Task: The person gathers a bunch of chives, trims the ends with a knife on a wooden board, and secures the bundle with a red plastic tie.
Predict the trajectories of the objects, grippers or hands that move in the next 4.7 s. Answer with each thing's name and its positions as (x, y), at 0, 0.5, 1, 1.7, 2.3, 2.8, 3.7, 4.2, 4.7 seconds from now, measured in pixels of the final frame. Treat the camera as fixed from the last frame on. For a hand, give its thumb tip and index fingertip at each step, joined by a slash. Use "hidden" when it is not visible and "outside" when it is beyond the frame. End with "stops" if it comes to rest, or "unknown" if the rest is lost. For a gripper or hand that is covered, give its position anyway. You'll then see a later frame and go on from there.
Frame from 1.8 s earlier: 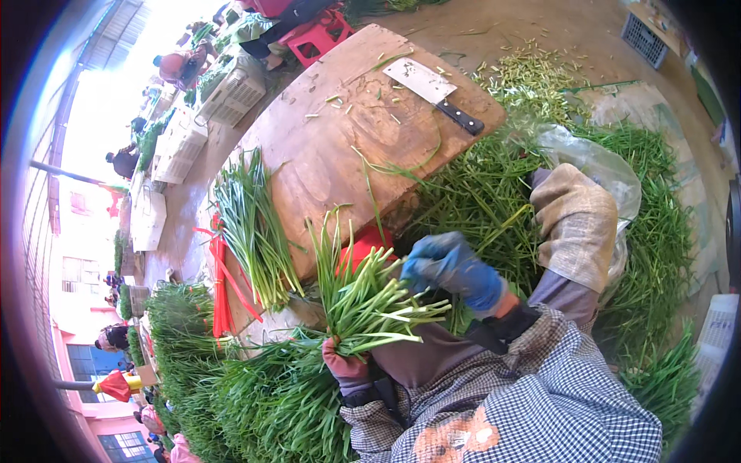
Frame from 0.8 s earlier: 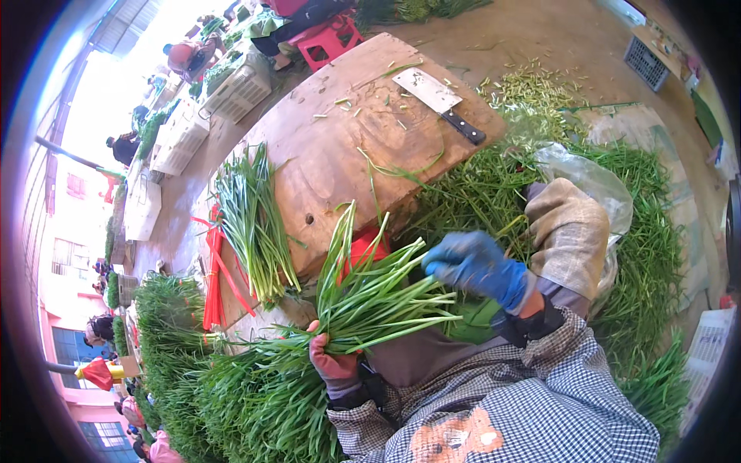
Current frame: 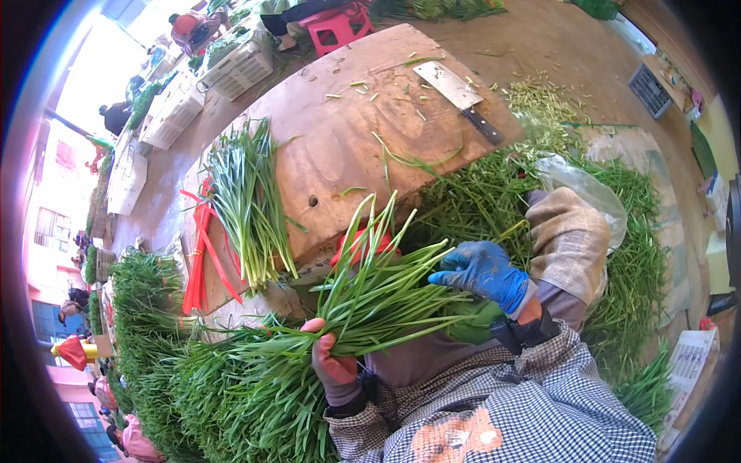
bunch of green chives: (353, 321) (364, 308) (338, 314) (344, 314) (349, 322) (347, 320) (341, 309) (337, 320) (344, 324)
left hand: (331, 339)/(316, 321) (336, 331)/(324, 313) (307, 337)/(292, 322) (313, 336)/(300, 317) (316, 346)/(299, 333) (329, 344)/(312, 329) (315, 335)/(316, 327) (311, 345)/(297, 327) (311, 346)/(299, 332)
right hand: (438, 279)/(449, 267) (367, 372)/(371, 366) (449, 284)/(448, 265) (435, 278)/(438, 269) (438, 256)/(446, 248) (356, 358)/(360, 354) (452, 289)/(447, 272) (413, 255)/(421, 207) (490, 216)/(493, 216)

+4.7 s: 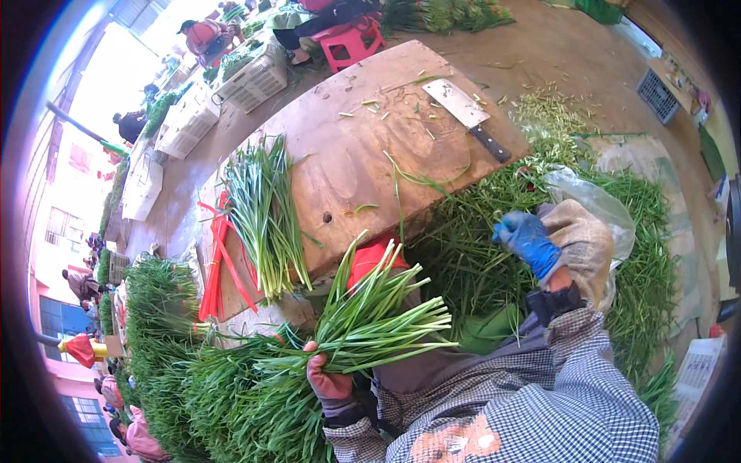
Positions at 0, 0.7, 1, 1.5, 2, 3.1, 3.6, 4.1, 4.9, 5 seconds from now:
bunch of green chives: (353, 336) (357, 333) (359, 334) (363, 334) (357, 333) (350, 320) (349, 317) (349, 315) (352, 321) (354, 321)
left hand: (321, 357)/(310, 343) (324, 349)/(314, 335) (324, 349)/(316, 334) (331, 347)/(323, 332) (320, 350)/(317, 334) (333, 347)/(332, 342) (335, 346)/(338, 334) (328, 345)/(332, 335) (321, 346)/(318, 329) (321, 345)/(317, 328)
right hand: (494, 233)/(497, 232) (400, 263)/(393, 237) (410, 270)/(400, 257) (424, 254)/(410, 240) (548, 220)/(544, 210) (452, 300)/(447, 298) (398, 299)/(397, 277) (455, 270)/(448, 262) (483, 248)/(479, 237) (483, 251)/(480, 237)

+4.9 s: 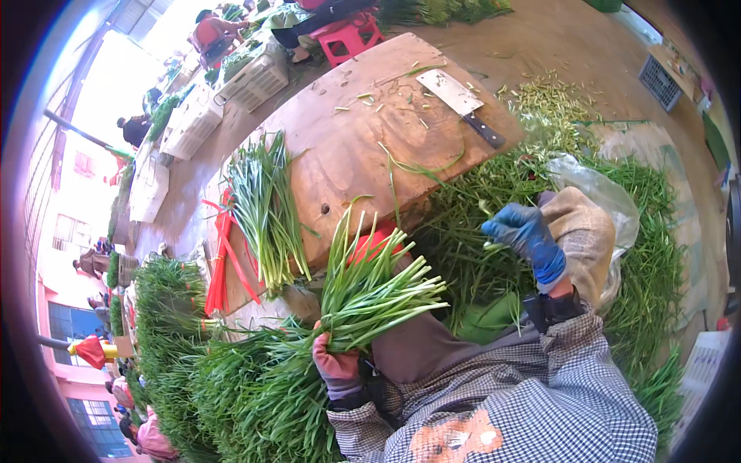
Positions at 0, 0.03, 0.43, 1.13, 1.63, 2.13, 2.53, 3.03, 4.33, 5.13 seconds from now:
bunch of green chives: (353, 310) (355, 310) (351, 315) (355, 311) (352, 309) (351, 306) (358, 301) (357, 300) (360, 301) (354, 338)
left hand: (323, 335)/(320, 319) (323, 334)/(319, 318) (321, 334)/(313, 317) (329, 335)/(331, 328) (334, 333)/(337, 326) (332, 332)/(335, 324) (331, 327)/(338, 315) (331, 326)/(338, 313) (333, 327)/(339, 315) (323, 352)/(320, 323)
right hand: (478, 233)/(474, 223) (478, 236)/(476, 222) (419, 275)/(413, 262) (500, 253)/(501, 227) (415, 278)/(418, 263) (409, 271)/(409, 265) (481, 215)/(477, 217) (452, 276)/(443, 251) (528, 248)/(531, 233) (514, 248)/(519, 240)

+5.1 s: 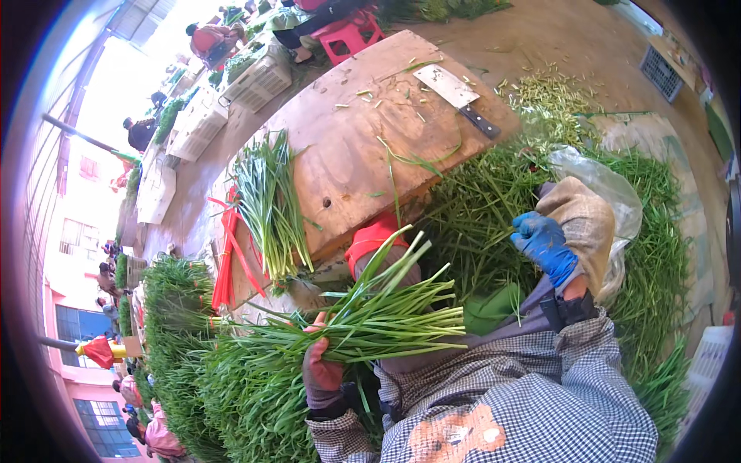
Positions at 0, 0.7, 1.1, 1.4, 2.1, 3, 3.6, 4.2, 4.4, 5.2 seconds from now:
bunch of green chives: (357, 328) (358, 328) (358, 326) (357, 324) (354, 324) (494, 172) (515, 170) (544, 168) (532, 165) (440, 204)
left hand: (325, 341)/(324, 313) (322, 340)/(320, 316) (323, 335)/(326, 308) (321, 336)/(323, 311) (322, 334)/(321, 310) (314, 313)/(303, 248) (463, 362)/(456, 312) (337, 259)/(343, 222) (437, 269)/(430, 238) (476, 269)/(476, 255)
right hand: (514, 238)/(519, 231) (453, 232)/(450, 236) (415, 246)/(412, 240) (453, 216)/(448, 218) (449, 226)/(448, 213) (463, 198)/(465, 181) (499, 184)/(502, 173) (531, 177)/(524, 162) (517, 180)/(507, 161) (464, 239)/(467, 213)

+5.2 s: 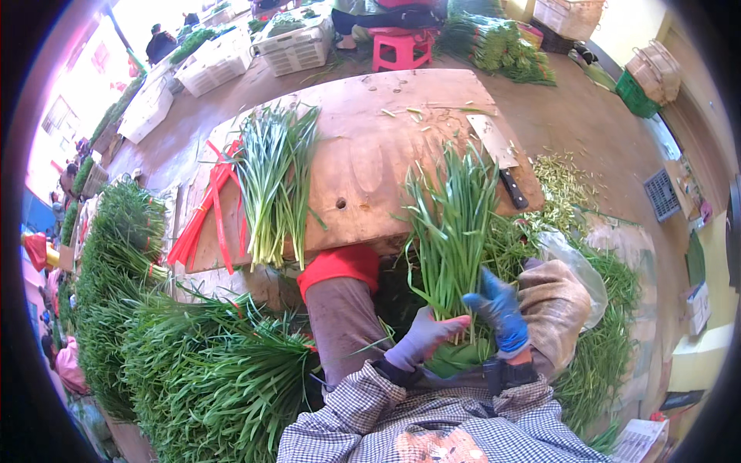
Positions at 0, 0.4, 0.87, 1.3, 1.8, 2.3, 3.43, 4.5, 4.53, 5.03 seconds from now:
bunch of green chives: (452, 249) (453, 253) (442, 240) (439, 246) (448, 239) (412, 230) (425, 230) (418, 233) (418, 233) (403, 245)
left hand: (466, 320)/(465, 305) (472, 329)/(473, 318) (456, 321)/(454, 313) (452, 318)/(454, 314) (465, 318)/(461, 302) (441, 302)/(433, 282) (432, 314)/(411, 287) (440, 316)/(436, 307) (441, 316)/(436, 306) (424, 312)/(434, 301)
right hand: (466, 289)/(472, 265) (468, 291)/(470, 294) (447, 305)/(456, 280) (449, 300)/(452, 283) (442, 274)/(451, 245) (469, 240)/(463, 225) (424, 238)/(441, 248) (427, 255)/(434, 252) (432, 248)/(435, 246) (614, 209)/(609, 200)

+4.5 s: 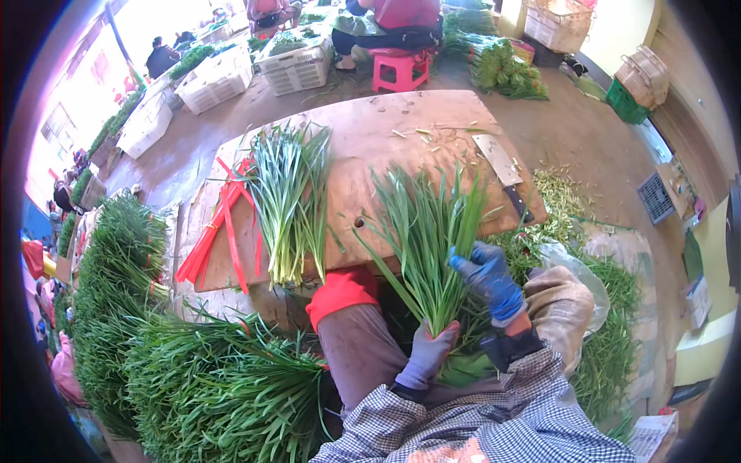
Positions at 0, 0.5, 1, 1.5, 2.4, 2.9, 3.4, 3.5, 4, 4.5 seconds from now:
bunch of green chives: (433, 249) (421, 261) (423, 255) (419, 260) (416, 259) (417, 255) (414, 255) (420, 251) (422, 253) (415, 252)
left hand: (457, 326)/(451, 318) (443, 322)/(451, 312) (425, 314)/(444, 306) (415, 313)/(443, 300) (415, 313)/(445, 303) (419, 313)/(445, 307) (430, 314)/(446, 306) (437, 310)/(447, 299) (424, 301)/(454, 292) (419, 307)/(448, 300)
right hand: (449, 262)/(450, 260) (612, 215)/(607, 207) (451, 307)/(453, 292) (456, 296)/(448, 289) (446, 306)/(449, 308) (437, 309)/(445, 307) (436, 332)/(439, 328) (442, 341)/(445, 336) (493, 327)/(499, 324) (435, 318)/(451, 316)

